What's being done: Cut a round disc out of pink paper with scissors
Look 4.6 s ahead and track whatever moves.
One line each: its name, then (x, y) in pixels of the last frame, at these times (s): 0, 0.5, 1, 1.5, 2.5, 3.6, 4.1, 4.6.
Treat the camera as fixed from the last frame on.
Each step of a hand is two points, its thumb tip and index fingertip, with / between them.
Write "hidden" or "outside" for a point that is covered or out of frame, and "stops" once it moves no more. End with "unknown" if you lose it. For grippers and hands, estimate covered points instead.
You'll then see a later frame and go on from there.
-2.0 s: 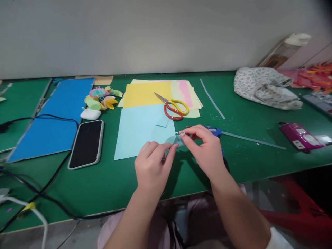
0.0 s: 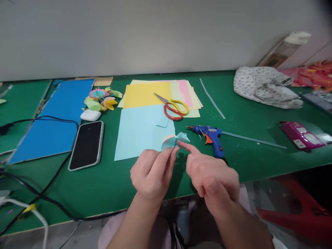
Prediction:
left hand: (173, 148)/(174, 152) (174, 148)/(175, 153) (175, 149)/(175, 152) (174, 148)/(173, 152) (174, 148)/(173, 152) (174, 147)/(173, 152) (173, 147)/(172, 151) (171, 142)/(169, 151)
right hand: (204, 175)/(211, 198) (205, 173)/(216, 201) (204, 174)/(211, 198) (196, 167)/(212, 195) (193, 166)/(208, 189) (196, 168)/(211, 190) (197, 168)/(206, 191) (204, 160)/(204, 186)

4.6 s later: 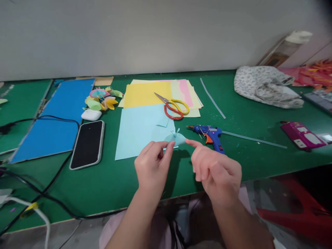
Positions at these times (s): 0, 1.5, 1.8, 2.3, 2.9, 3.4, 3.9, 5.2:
light blue and peach paper butterfly: (175, 138) (164, 139) (164, 139) (164, 139) (164, 139) (160, 145) (176, 143) (218, 138)
left hand: (171, 141)/(169, 150) (183, 153)/(185, 157) (180, 150)/(183, 155) (183, 151)/(187, 155) (116, 136)/(100, 132) (137, 137)/(128, 127) (123, 131)/(130, 125) (222, 182)/(245, 184)
right hand: (204, 159)/(204, 185) (195, 151)/(198, 145) (203, 147)/(201, 144) (192, 151)/(192, 147) (181, 160)/(181, 146) (163, 138)/(168, 142) (194, 139)/(198, 137) (229, 137)/(239, 140)

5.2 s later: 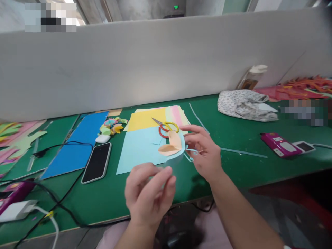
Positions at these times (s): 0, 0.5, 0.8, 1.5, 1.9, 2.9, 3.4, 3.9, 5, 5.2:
light blue and peach paper butterfly: (174, 147) (173, 153) (174, 153) (168, 149) stops
left hand: (167, 170)/(172, 167) (162, 157)/(167, 149) (166, 155)/(169, 157) (163, 152)/(165, 151) (163, 153)/(165, 152) (162, 152)/(165, 151) stops
right hand: (183, 146)/(180, 147) (185, 149)/(177, 153) (182, 147)/(175, 146) unknown

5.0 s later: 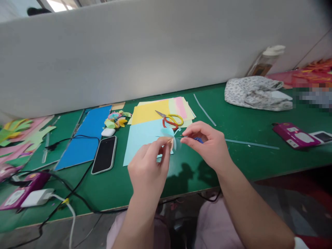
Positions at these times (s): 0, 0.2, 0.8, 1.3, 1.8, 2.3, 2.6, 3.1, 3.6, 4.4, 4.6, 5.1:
light blue and peach paper butterfly: (172, 140) (172, 140) (171, 139) (172, 140) (177, 152) (171, 147) (167, 137) (136, 132) (106, 118) (113, 119) stops
left hand: (166, 145)/(168, 144) (166, 144)/(168, 144) (166, 143)/(168, 143) (166, 144)/(169, 143) (178, 155)/(169, 154) (174, 149)/(169, 153) (163, 139)/(160, 144) (133, 133)/(131, 134) (105, 119)/(98, 119) (105, 134)/(99, 132) (108, 152)/(106, 149) (109, 153)/(106, 151)
right hand: (178, 139)/(183, 138) (177, 140)/(184, 137) (181, 138)/(184, 132) (181, 137)/(184, 136) (190, 133)/(186, 131) (184, 138)/(183, 132) (192, 133)/(189, 130) (224, 120)/(221, 119) (222, 120)/(220, 122) (226, 118)/(224, 122) (224, 119)/(223, 121) (224, 116)/(222, 118)

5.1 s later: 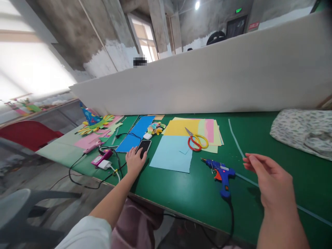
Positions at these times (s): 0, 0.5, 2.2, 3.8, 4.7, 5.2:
thin bent light blue paper strip: (185, 154) (185, 154) (185, 154) hidden (181, 148) (188, 159)
left hand: (144, 152)/(143, 149) (141, 155)/(141, 153) (133, 166)/(138, 160) (187, 156)/(188, 153) (182, 149)/(183, 145) (192, 166)/(194, 166)
right hand: (248, 155)/(247, 156) (246, 156)/(248, 157) (236, 163)/(238, 162) (212, 159)/(213, 160) unknown

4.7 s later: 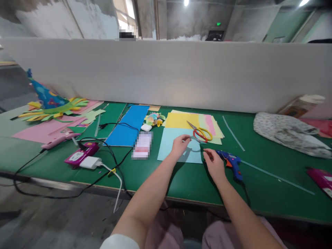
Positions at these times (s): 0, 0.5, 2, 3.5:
thin bent light blue paper strip: (193, 140) (206, 150) hidden hidden
left hand: (194, 141)/(192, 138) (209, 156)/(208, 157) (211, 154)/(206, 156) (202, 146)/(203, 152)

